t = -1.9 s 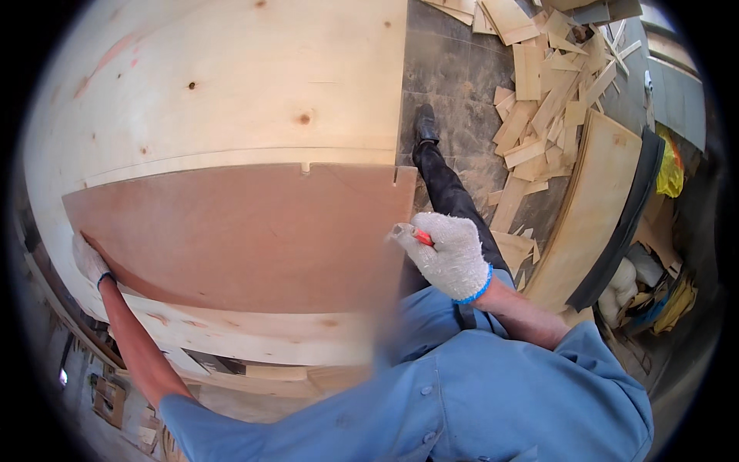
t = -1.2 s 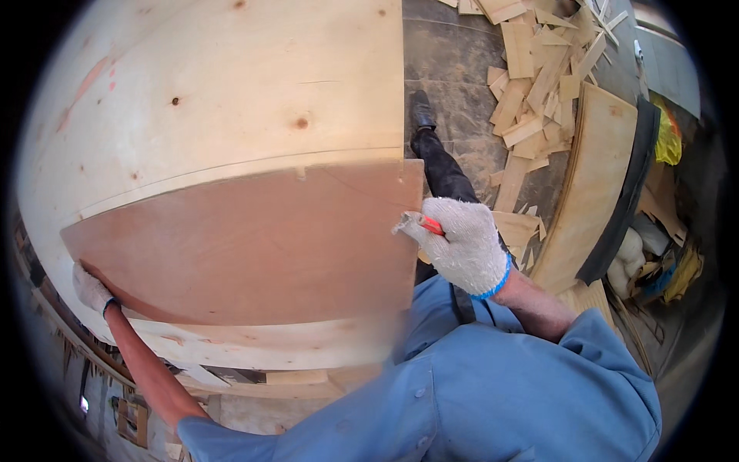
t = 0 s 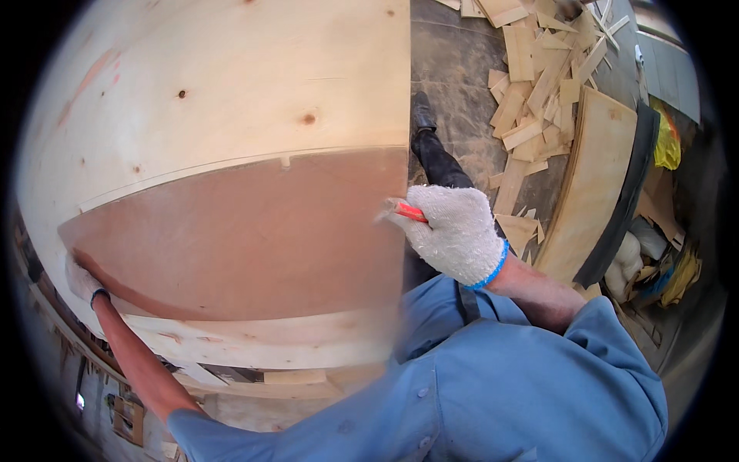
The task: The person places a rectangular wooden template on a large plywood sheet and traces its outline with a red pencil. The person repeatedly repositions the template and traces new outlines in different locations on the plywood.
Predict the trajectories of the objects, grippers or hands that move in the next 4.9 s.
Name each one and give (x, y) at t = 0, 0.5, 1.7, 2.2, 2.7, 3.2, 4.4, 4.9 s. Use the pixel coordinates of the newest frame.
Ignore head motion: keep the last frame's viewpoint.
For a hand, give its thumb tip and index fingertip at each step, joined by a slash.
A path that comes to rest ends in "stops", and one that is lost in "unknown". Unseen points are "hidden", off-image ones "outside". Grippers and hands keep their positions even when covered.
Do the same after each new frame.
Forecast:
brown wooden template: (237, 239) (234, 241) (201, 246) (193, 246) (184, 246) (171, 258) (201, 239) (238, 246)
red pencil: (409, 211) (411, 212) (453, 189) (458, 186) (462, 182) (463, 183) (462, 198) (427, 213)
left hand: (71, 257)/(71, 249) (71, 254)/(72, 248) (131, 313)/(127, 304) (107, 303)/(106, 301) (97, 308)/(101, 300) (89, 333)/(90, 318) (103, 295)/(102, 291) (94, 306)/(94, 305)
right hand: (390, 215)/(415, 218) (391, 214)/(417, 220) (430, 190)/(430, 202) (433, 186)/(441, 207) (440, 186)/(446, 203) (441, 187)/(445, 205) (436, 199)/(447, 215) (404, 212)/(406, 218)

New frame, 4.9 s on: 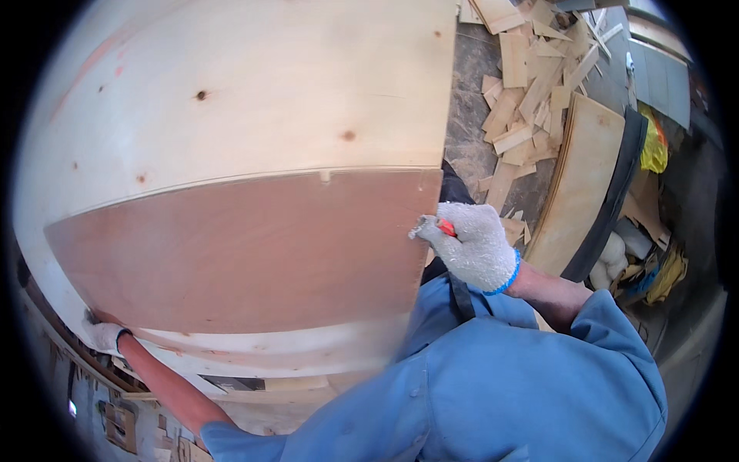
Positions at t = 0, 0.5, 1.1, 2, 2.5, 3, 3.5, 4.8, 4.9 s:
brown wooden template: (242, 254) (239, 257) (237, 258) (242, 269) (237, 261) (188, 253) (148, 271) stops
red pencil: (445, 226) (437, 230) (429, 232) (414, 190) (443, 151) (340, 146) (56, 161) (78, 174) (93, 170)
left hand: (87, 316)/(86, 314) (87, 313)/(90, 310) (87, 313)/(87, 310) (401, 283)/(357, 298) (403, 275)/(358, 290) (412, 280)/(360, 276) (187, 243)/(155, 263) (183, 237)/(154, 255) (179, 241)/(151, 260)
right hand: (423, 226)/(424, 231) (414, 233)/(432, 239) (411, 235)/(434, 239) (405, 210)/(417, 200) (429, 174)/(434, 182) (289, 141)/(333, 173) (41, 171)/(58, 176) (78, 208)/(85, 196) (93, 205)/(101, 196)

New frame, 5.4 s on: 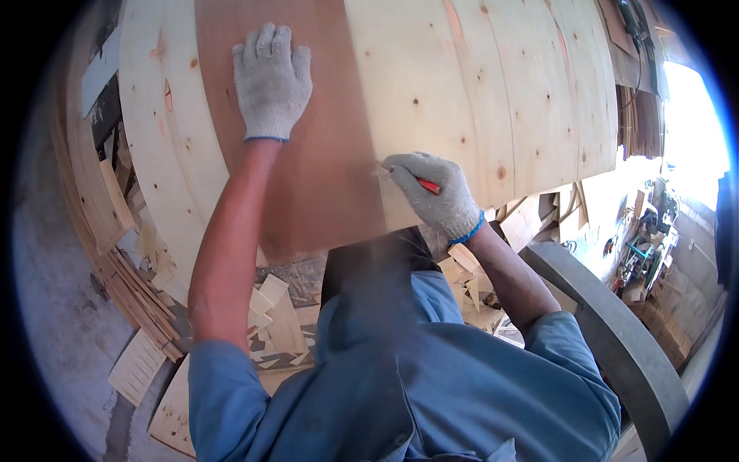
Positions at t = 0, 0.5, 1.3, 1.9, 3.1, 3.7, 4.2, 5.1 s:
brown wooden template: (283, 69) (286, 87) (289, 99) stops
red pencil: (416, 180) (421, 223) (423, 236) (416, 182) (418, 194) (412, 198) (426, 188) (421, 191)
right hand: (398, 172)/(392, 164) (400, 210)/(392, 201) (400, 222)/(397, 214) (401, 174)/(392, 170) (394, 189)/(384, 178) (389, 187)/(380, 178) (414, 174)/(400, 171) (401, 183)/(396, 175)

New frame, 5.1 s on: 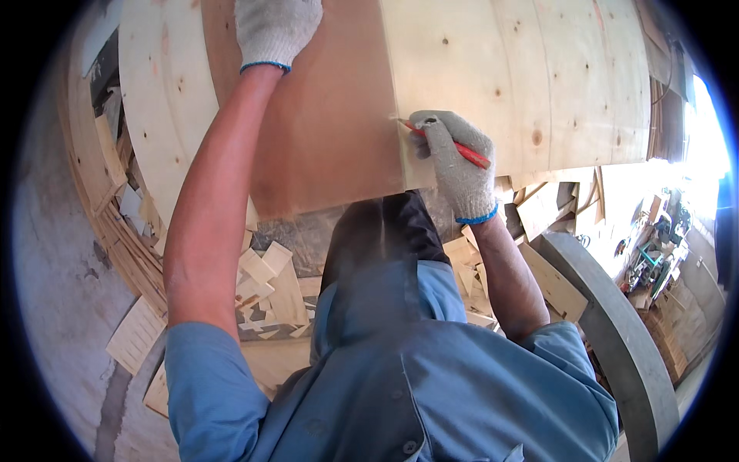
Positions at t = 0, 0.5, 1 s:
red pencil: (447, 142) (449, 214) (372, 45)
right hand: (423, 130)/(417, 122) (418, 196)/(413, 191) (360, 34)/(339, 42)

